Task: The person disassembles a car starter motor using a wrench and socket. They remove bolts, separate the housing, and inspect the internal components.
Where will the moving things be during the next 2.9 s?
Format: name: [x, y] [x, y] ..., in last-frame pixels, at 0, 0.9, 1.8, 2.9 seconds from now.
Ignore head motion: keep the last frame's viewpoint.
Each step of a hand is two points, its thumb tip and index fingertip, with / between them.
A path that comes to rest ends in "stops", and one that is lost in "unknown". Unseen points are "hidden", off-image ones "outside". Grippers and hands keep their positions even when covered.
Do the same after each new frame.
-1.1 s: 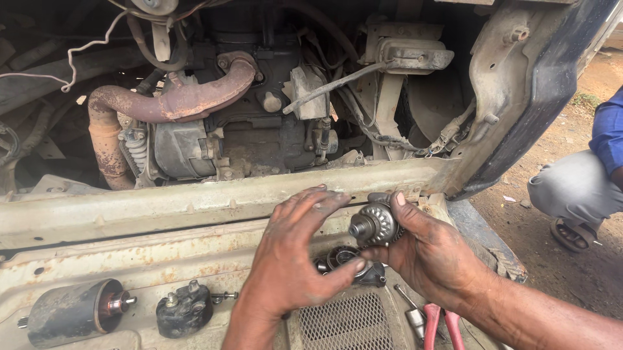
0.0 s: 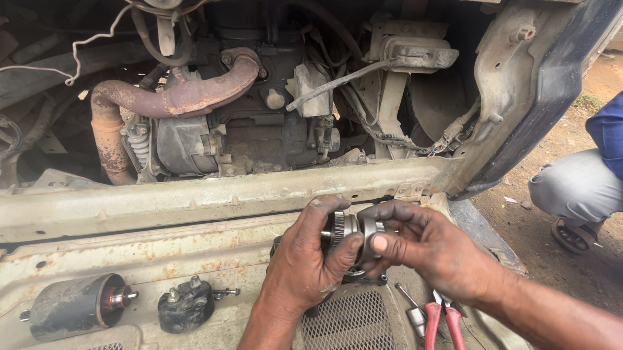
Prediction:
metal starter drive gear: [352, 234] [359, 256] [352, 243] [345, 236]
left hand: [360, 237]/[345, 206] [338, 220]/[347, 216] [328, 213]/[336, 211] [304, 210]/[321, 205]
right hand: [381, 239]/[366, 222] [355, 289]/[343, 241] [367, 218]/[350, 240] [346, 275]/[343, 214]

